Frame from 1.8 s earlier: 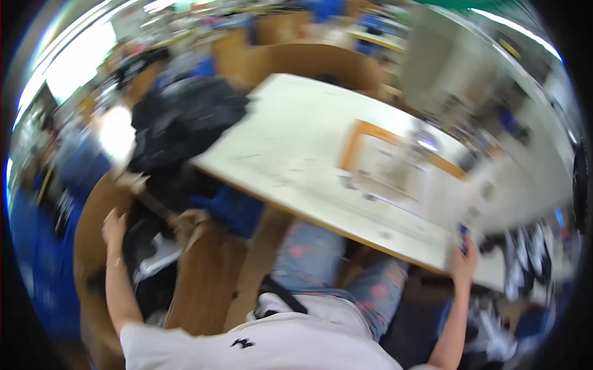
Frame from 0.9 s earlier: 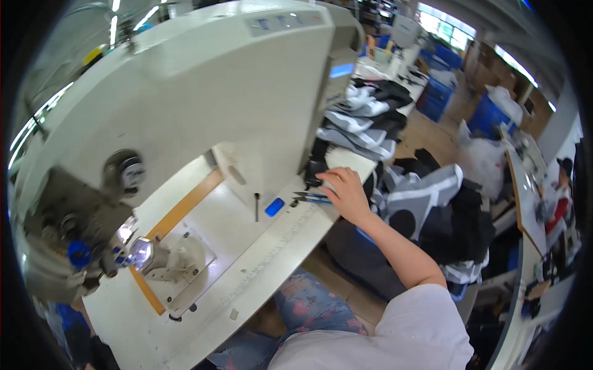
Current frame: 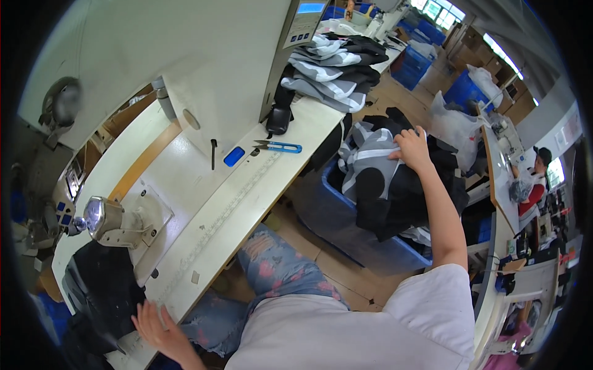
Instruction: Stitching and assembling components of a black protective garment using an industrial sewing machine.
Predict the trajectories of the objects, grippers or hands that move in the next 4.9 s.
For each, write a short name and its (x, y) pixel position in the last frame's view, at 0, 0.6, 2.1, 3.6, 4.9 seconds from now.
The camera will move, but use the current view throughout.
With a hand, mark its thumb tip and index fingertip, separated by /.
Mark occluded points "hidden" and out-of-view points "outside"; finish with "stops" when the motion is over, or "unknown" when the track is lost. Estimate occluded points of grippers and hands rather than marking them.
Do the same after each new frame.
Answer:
black and grey fabric piece: (382, 176) (329, 212) (256, 277) (194, 310) (171, 282)
black and grey fabric piece: hidden hidden (373, 180) hidden (338, 192)
left hand: (160, 310)/(152, 306) (342, 256)/(339, 240) (225, 293)/(223, 292) (182, 268)/(199, 250) (115, 254)/(91, 243)
right hand: (392, 155)/(397, 140) (332, 211)/(340, 193) (379, 173)/(381, 172) (146, 223)/(150, 210) (133, 234)/(139, 227)

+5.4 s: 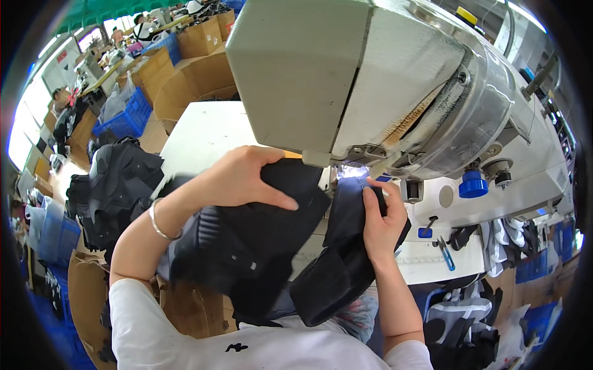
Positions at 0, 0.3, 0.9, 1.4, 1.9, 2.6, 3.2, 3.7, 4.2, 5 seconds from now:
black molded armor panel: (236, 245) (251, 247) (258, 243) (257, 242) (260, 244) (262, 244) (264, 245) (268, 245) (266, 241) (267, 240)
black and grey fabric piece: (345, 254) (343, 251) (347, 251) (347, 251) (349, 251) (351, 249) (353, 250) (359, 246) (360, 244) (363, 240)
left hand: (290, 204)/(268, 178) (303, 193)/(303, 158) (309, 190)/(307, 161) (307, 189)/(303, 158) (313, 183)/(308, 149) (310, 183)/(303, 151) (311, 184)/(306, 153) (315, 181)/(310, 152) (318, 172)/(315, 151) (318, 178)/(315, 161)
right hand: (366, 190)/(371, 179) (363, 187)/(361, 182) (360, 187)/(362, 183) (363, 195)/(365, 189) (364, 181)/(367, 182) (360, 188)/(366, 183) (369, 188)/(369, 185) (369, 184)/(372, 185) (364, 176)/(371, 169) (367, 171)/(373, 169)

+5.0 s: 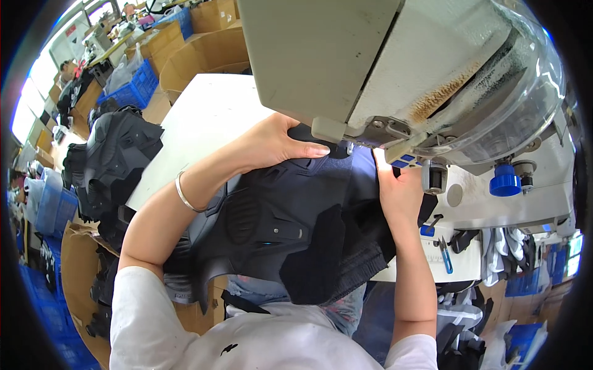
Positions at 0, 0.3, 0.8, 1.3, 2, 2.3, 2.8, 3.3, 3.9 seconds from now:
black molded armor panel: (264, 219) (267, 216) (267, 208) (266, 204) (270, 197) (265, 192) (257, 192) (267, 196) (261, 188)
black and grey fabric piece: (366, 229) (369, 225) (372, 220) (368, 219) (377, 214) (377, 209) (380, 203) (398, 203) (383, 209)
left hand: (326, 156)/(323, 139) (328, 149)/(329, 126) (328, 142)/(330, 120) (326, 140)/(327, 121) (332, 134)/(329, 118) (328, 134)/(320, 122) (301, 116)/(303, 98) (291, 253)/(286, 230) (316, 222)/(317, 201)
right hand: (377, 156)/(383, 155) (373, 169)/(389, 158) (382, 164)/(386, 154) (380, 167)/(375, 157) (382, 150)/(381, 145) (382, 150)/(382, 144) (410, 181)/(421, 167) (366, 237)/(377, 224) (375, 217)/(360, 203)

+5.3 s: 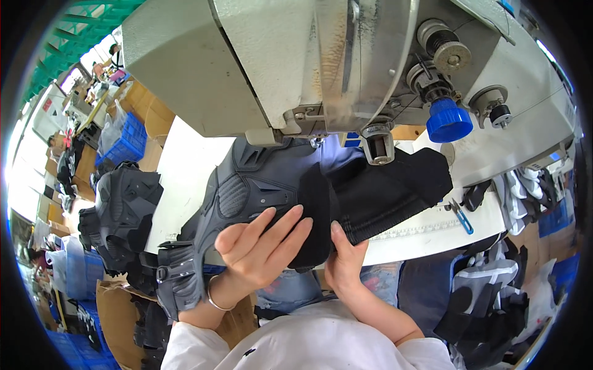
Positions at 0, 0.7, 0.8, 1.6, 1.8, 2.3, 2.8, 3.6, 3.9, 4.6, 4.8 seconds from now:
black molded armor panel: (243, 199) (238, 202) (238, 203) (241, 208) (242, 208) (239, 201) (241, 196) (236, 200) (235, 192) (208, 175) (197, 187)
black and grey fabric piece: (385, 194) (385, 188) (386, 189) (389, 179) (390, 179) (388, 177) (388, 179) (389, 174) (388, 176) (373, 186) (359, 190)
left hand: (289, 236)/(301, 221) (291, 238)/(302, 221) (292, 238)/(302, 221) (305, 236)/(313, 219) (306, 235)/(314, 218) (307, 228)/(316, 210) (305, 228)/(314, 212) (310, 228)/(319, 211) (307, 223)/(318, 205) (279, 199)/(290, 190) (281, 179)/(288, 155)
right hand: (332, 226)/(347, 206) (332, 226)/(347, 208) (333, 226)/(347, 209) (352, 214)/(352, 203) (353, 211)/(355, 199) (346, 204)/(352, 190) (338, 205)/(348, 191) (343, 200)/(344, 188) (340, 200)/(343, 188) (309, 204)/(314, 188) (303, 202)/(315, 187)

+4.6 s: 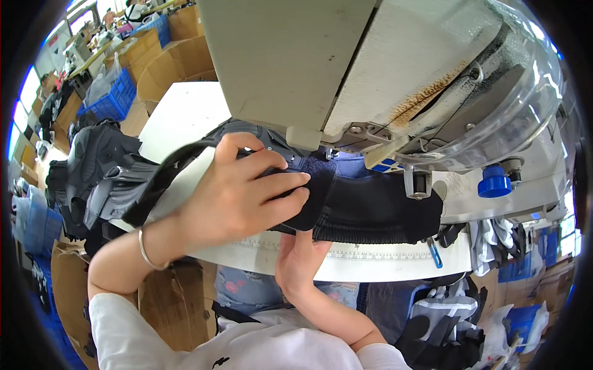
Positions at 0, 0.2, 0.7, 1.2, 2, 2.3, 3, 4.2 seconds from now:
black molded armor panel: (208, 157) (193, 168) (219, 140) (219, 140) (123, 224) (120, 312) hidden hidden
black and grey fabric piece: (371, 208) (356, 208) (369, 208) (370, 203) (297, 255) (275, 267) (72, 298) hidden
black molded armor panel: (97, 162) (97, 162) (97, 162) (97, 162) (97, 162) (97, 162) (97, 162) (151, 121)
left hand: (280, 202)/(296, 195) (287, 181)/(301, 158) (280, 201)/(298, 187) (276, 199)/(297, 182) (212, 205)/(205, 197) (142, 241)/(137, 218) unknown
right hand: (304, 212)/(310, 197) (298, 209)/(311, 196) (304, 213)/(312, 199) (307, 211)/(319, 199) (265, 287)/(281, 257) (244, 306)/(270, 268) (204, 281)/(194, 268) (437, 324)/(448, 318)

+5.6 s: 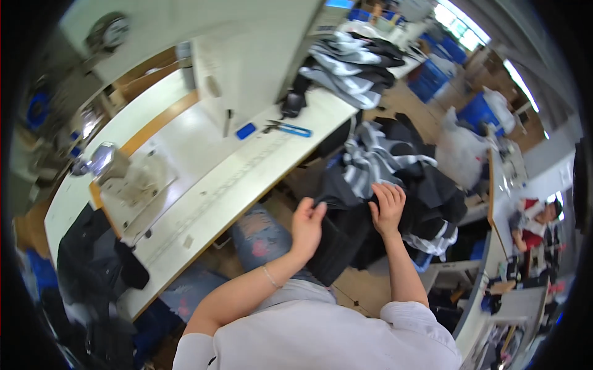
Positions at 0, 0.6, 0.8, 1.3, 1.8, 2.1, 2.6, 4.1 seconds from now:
black molded armor panel: (93, 268) (93, 268) (93, 268) (93, 268) (93, 268) (93, 268) (108, 277) (112, 261)
black and grey fabric piece: (345, 217) (311, 237) (317, 236) (325, 235) (327, 229) (269, 221) (182, 224) (190, 237)
black and grey fabric piece: (408, 180) (410, 197) (433, 160) (404, 158) (387, 174) stops
left hand: (324, 204)/(316, 214) (274, 221)/(275, 217) (280, 225)/(281, 221) (290, 224)/(290, 224) (308, 219)/(300, 218) (245, 228)/(224, 219) (91, 221)/(81, 225) (71, 193)/(77, 190)
right hand: (369, 200)/(376, 185) (456, 177)/(456, 172) (464, 154)/(465, 156) (433, 144)/(437, 138) (332, 203)/(348, 199) (211, 171)/(219, 166) (135, 166)/(142, 163) (130, 173)/(125, 156)

